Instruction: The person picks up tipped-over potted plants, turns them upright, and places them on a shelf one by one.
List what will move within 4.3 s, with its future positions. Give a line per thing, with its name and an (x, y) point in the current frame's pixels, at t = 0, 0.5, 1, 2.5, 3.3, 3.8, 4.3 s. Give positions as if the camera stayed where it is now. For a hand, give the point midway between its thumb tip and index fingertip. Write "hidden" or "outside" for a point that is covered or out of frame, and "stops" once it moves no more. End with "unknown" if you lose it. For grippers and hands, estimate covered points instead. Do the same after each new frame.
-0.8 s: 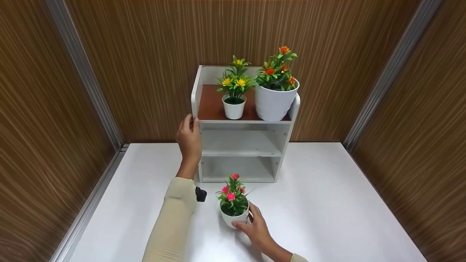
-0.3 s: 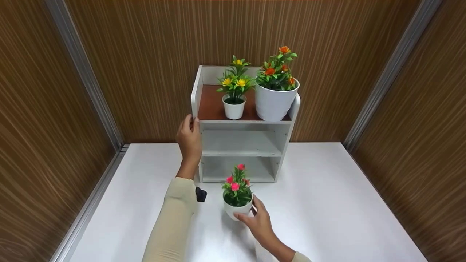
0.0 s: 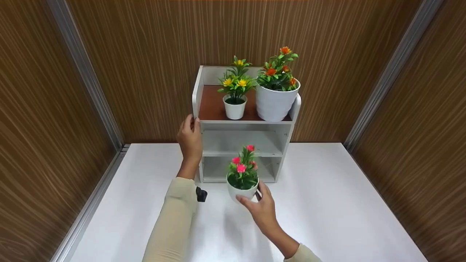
white pot with pink flowers: (242, 183) (242, 162) (234, 142) (215, 108) (215, 101) (214, 98) (214, 96)
right hand: (250, 184) (249, 164) (240, 144) (223, 113) (222, 107) (222, 104) (220, 101)

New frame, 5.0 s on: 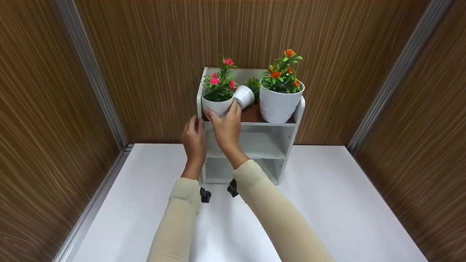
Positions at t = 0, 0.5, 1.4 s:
right hand: (224, 102) (241, 99) (246, 96)

